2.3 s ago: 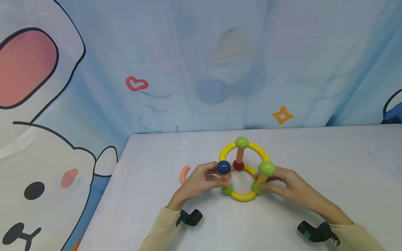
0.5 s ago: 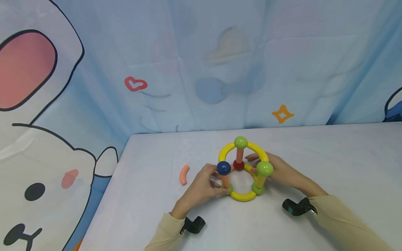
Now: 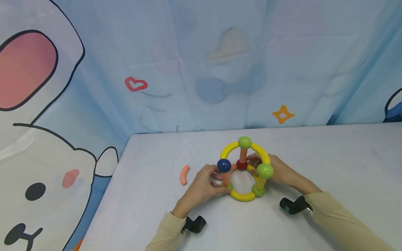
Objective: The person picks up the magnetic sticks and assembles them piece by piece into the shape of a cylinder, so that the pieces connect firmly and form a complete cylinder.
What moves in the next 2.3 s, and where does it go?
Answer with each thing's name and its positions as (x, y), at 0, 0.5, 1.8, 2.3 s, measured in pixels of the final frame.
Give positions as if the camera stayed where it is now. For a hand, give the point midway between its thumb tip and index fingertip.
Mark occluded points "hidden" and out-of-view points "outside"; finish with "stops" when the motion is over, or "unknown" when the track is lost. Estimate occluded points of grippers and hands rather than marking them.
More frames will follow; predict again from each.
yellow curved magnetic stick: (228, 149) (244, 144) (257, 151) hidden
left hand: (237, 181) (239, 170) (239, 169) unknown

